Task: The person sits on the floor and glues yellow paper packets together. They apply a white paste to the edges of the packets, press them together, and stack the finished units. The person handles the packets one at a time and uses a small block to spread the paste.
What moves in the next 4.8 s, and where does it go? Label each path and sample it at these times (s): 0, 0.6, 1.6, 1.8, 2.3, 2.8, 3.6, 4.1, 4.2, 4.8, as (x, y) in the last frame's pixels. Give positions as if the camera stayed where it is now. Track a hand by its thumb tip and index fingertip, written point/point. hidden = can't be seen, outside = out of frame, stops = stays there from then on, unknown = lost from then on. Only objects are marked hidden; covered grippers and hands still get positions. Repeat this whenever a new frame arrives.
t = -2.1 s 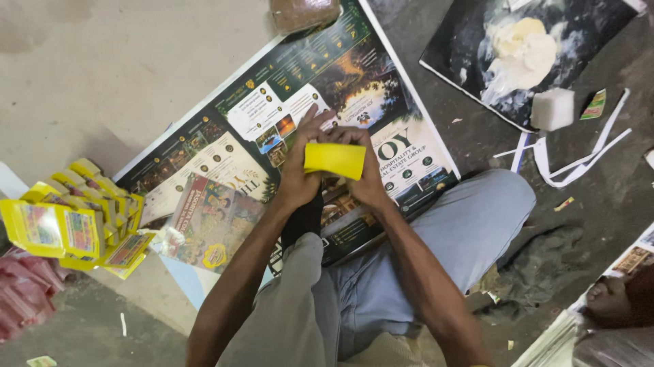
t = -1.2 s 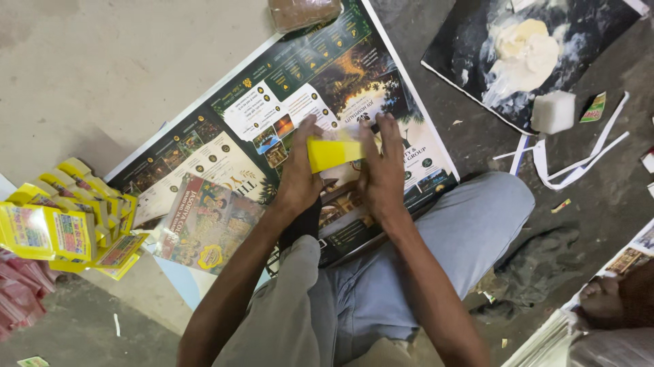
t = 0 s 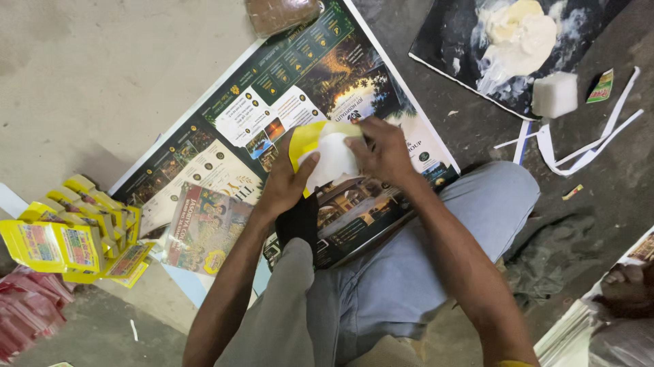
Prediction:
stack of yellow and white paper packets: (325, 153) (327, 145) (337, 132) (339, 134) (327, 120) (331, 110) (336, 125) (340, 131) (337, 128) (337, 137)
thin metal ruler: (350, 215) (350, 215) (351, 215) (351, 216) (352, 110) (362, 94) (356, 129) (346, 154) (344, 158) (334, 182)
left hand: (315, 156)/(303, 129) (317, 154)/(303, 121) (336, 177)/(348, 141) (336, 177)/(352, 143) (338, 180)/(335, 145) (338, 187)/(338, 152) (324, 187)/(332, 153) (338, 187)/(352, 157) (332, 185)/(346, 154) (325, 185)/(334, 143)
right hand: (349, 141)/(353, 130) (348, 136)/(343, 122) (340, 209)/(337, 190) (340, 240)/(329, 233) (314, 160)/(325, 158) (321, 159)/(329, 156) (320, 172)/(315, 157) (307, 198)/(308, 174) (306, 202)/(304, 178) (314, 219)/(315, 202)

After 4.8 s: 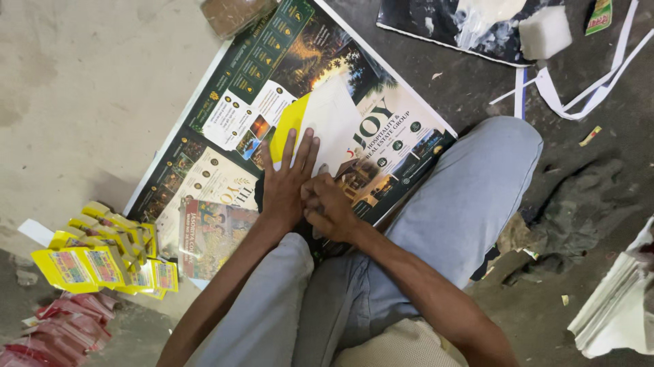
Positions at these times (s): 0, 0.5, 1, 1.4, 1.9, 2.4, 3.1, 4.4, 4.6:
thin metal ruler: (322, 172) (333, 144) (321, 151) (315, 159) (309, 168) (300, 179) (349, 202) stops
left hand: (317, 177)/(315, 133) (309, 156)/(312, 108) (312, 165)/(308, 116) (309, 153)/(314, 107) (307, 172)/(303, 117) (312, 171)/(300, 119) (325, 157)/(312, 113) (322, 154)/(310, 113) (334, 143)/(319, 101)
right hand: (311, 213)/(308, 196) (309, 173)/(309, 160) (294, 189)/(294, 175) (297, 188)/(296, 173) (289, 202)/(287, 185) (281, 213)/(280, 195) (330, 165)/(328, 164) (335, 104)/(344, 105) (350, 99)/(357, 100)

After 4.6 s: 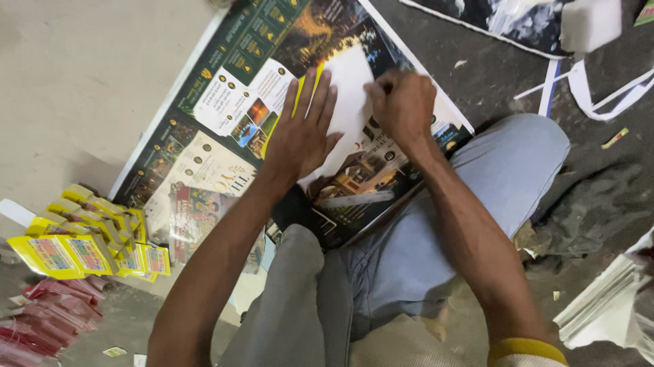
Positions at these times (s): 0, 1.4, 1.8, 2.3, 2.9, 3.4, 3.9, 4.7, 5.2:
stack of yellow and white paper packets: (335, 107) (357, 86) (361, 93) (351, 87) (332, 111) (339, 79) (345, 89) (342, 92) (337, 94)
white sponge block: (591, 24) (591, 24) (591, 24) (591, 24) (591, 24) (591, 24) (591, 24) (591, 24) (622, 23)
left hand: (345, 135)/(332, 85) (365, 113)/(348, 62) (361, 117)/(347, 67) (366, 121)/(339, 61) (359, 133)/(327, 67) (356, 136)/(328, 71) (348, 130)/(323, 71) (352, 138)/(312, 74) (319, 88)/(312, 49)
right hand: (368, 85)/(375, 86) (386, 52)/(397, 59) (382, 100)/(382, 106) (385, 97)/(389, 100) (338, 89)/(333, 81) (336, 118)/(335, 108) (342, 128)/(350, 128) (383, 121)/(388, 118) (620, 6)/outside

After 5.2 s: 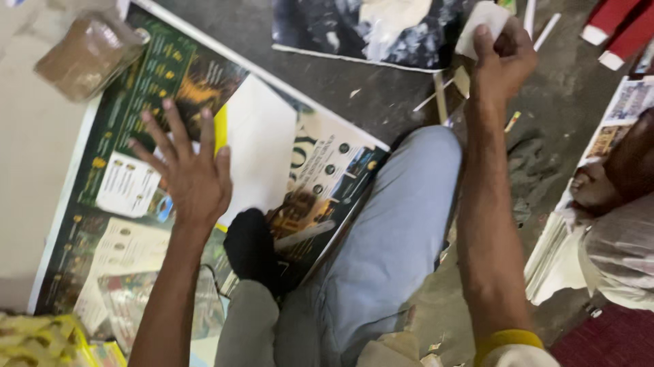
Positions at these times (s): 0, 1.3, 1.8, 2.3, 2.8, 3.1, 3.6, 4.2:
white sponge block: (483, 31) (350, 126) (380, 50) (269, 176) (272, 143) (263, 130) (276, 172) (260, 185)
left hand: (226, 146)/(208, 111) (240, 149)/(235, 112) (237, 145)/(232, 109) (235, 143)/(230, 108) (234, 145)/(229, 110) (236, 143)/(231, 106) (234, 142)/(228, 108) (229, 139)/(220, 105)
right hand: (473, 21)/outside (364, 121)/(345, 97) (383, 54)/(394, 28) (296, 183)/(273, 160) (280, 146)/(278, 139) (275, 139)/(265, 107) (283, 186)/(281, 163) (272, 202)/(268, 176)

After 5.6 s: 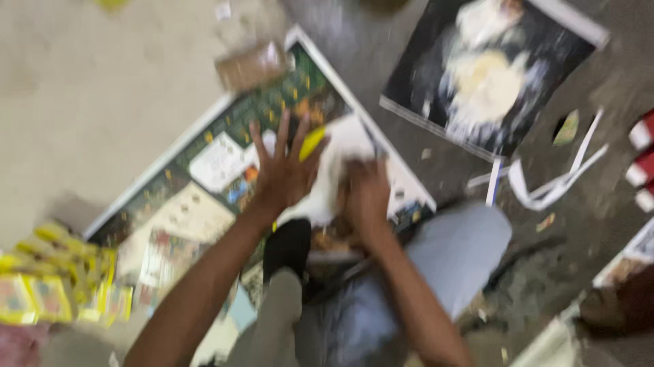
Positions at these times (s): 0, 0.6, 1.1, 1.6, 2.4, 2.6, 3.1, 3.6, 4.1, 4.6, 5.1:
white sponge block: (349, 160) (353, 124) (379, 165) (330, 207) (333, 222) (337, 190) (349, 135) (372, 165) (375, 151) (337, 192) (332, 191)
right hand: (349, 190)/(347, 171) (363, 147)/(359, 131) (379, 184)/(376, 171) (333, 237)/(336, 213) (330, 223)/(332, 203) (342, 206)/(339, 183) (351, 165)/(351, 155) (375, 171)/(372, 158) (379, 168)/(378, 159) (346, 207)/(345, 190) (332, 203)/(333, 182)

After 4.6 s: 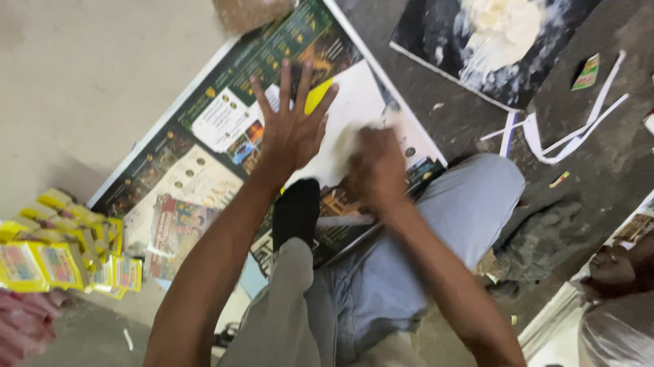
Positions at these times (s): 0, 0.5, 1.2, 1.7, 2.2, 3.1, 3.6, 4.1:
white sponge block: (349, 145) (344, 142) (362, 128) (428, 118) (536, 79) stops
left hand: (327, 118)/(337, 82) (330, 116)/(340, 80) (328, 117)/(338, 84) (330, 115)/(339, 84) (329, 117)/(338, 87) (329, 124)/(339, 93) (331, 122)/(340, 91) (332, 124)/(342, 96)
right hand: (360, 156)/(360, 136) (346, 151)/(347, 126) (359, 133)/(365, 107) (443, 119)/(448, 98) (436, 127)/(445, 114) (384, 144)/(386, 113) (384, 110)/(384, 82) (476, 116)/(484, 72)

